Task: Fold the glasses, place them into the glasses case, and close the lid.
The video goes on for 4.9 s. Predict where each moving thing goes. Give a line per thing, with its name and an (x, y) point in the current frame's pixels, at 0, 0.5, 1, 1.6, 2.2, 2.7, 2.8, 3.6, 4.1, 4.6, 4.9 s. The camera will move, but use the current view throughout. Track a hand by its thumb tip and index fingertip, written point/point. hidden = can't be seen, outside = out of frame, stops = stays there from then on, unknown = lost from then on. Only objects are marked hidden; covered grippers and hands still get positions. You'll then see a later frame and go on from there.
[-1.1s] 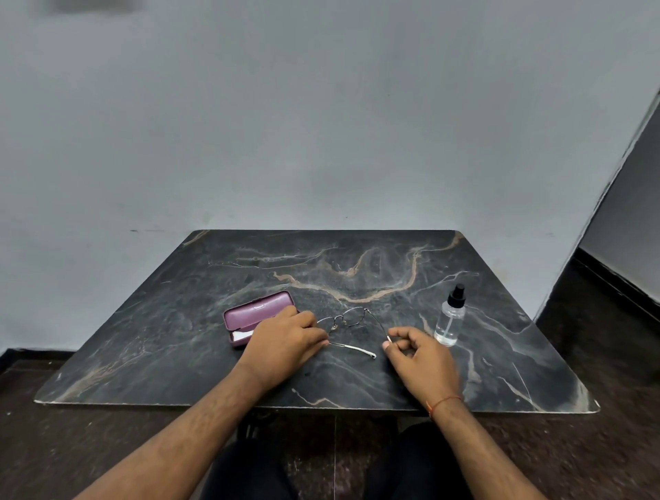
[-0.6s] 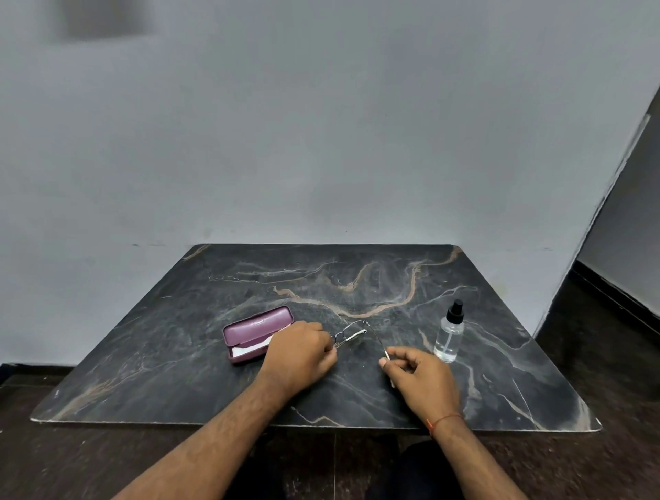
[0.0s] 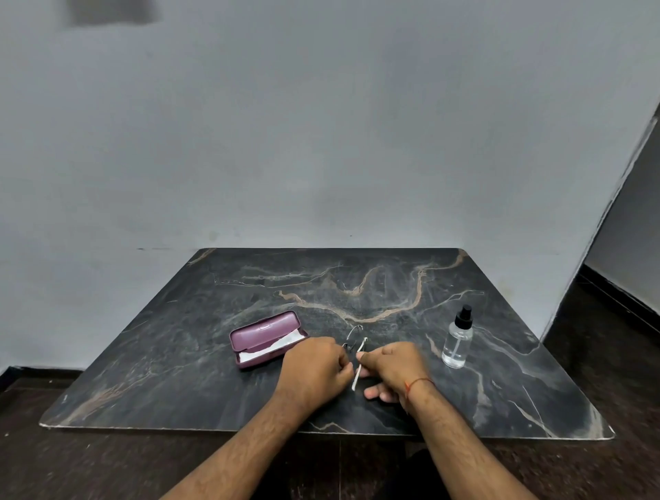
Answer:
thin metal-framed glasses: (354, 352) (347, 354) (340, 337) (288, 318) (269, 348) (273, 354) (273, 355) (332, 356) (332, 356) hidden hidden
purple glasses case: (268, 339) (268, 339) (267, 339) (270, 337) (272, 340) (275, 343) (276, 343) (335, 347) (334, 352) stops
left hand: (351, 357)/(340, 360) (348, 364)/(348, 366) (232, 341)/(231, 328) (247, 354)/(235, 329) (250, 365)/(241, 338) (254, 374)/(235, 324) (255, 375)/(236, 324) (316, 373)/(303, 321) (316, 371)/(306, 334) (313, 359)/(307, 340) (313, 360)/(307, 341)
right hand: (359, 357)/(362, 367) (348, 358)/(350, 366) (347, 341)/(351, 351) (293, 315)/(298, 321) (276, 340)/(280, 344) (276, 347)/(279, 347) (276, 348)/(282, 346) (352, 323)/(361, 329) (347, 340)/(349, 334) (349, 361)/(345, 339) (350, 365)/(350, 335)

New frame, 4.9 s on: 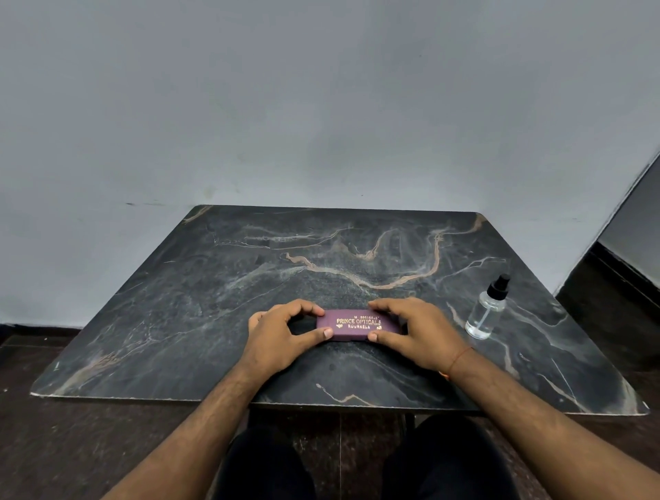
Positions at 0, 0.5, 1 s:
left hand: (332, 330)/(324, 308) (330, 328)/(323, 309) (339, 342)/(318, 300)
right hand: (371, 335)/(370, 303) (368, 334)/(373, 296) (373, 356)/(397, 289)

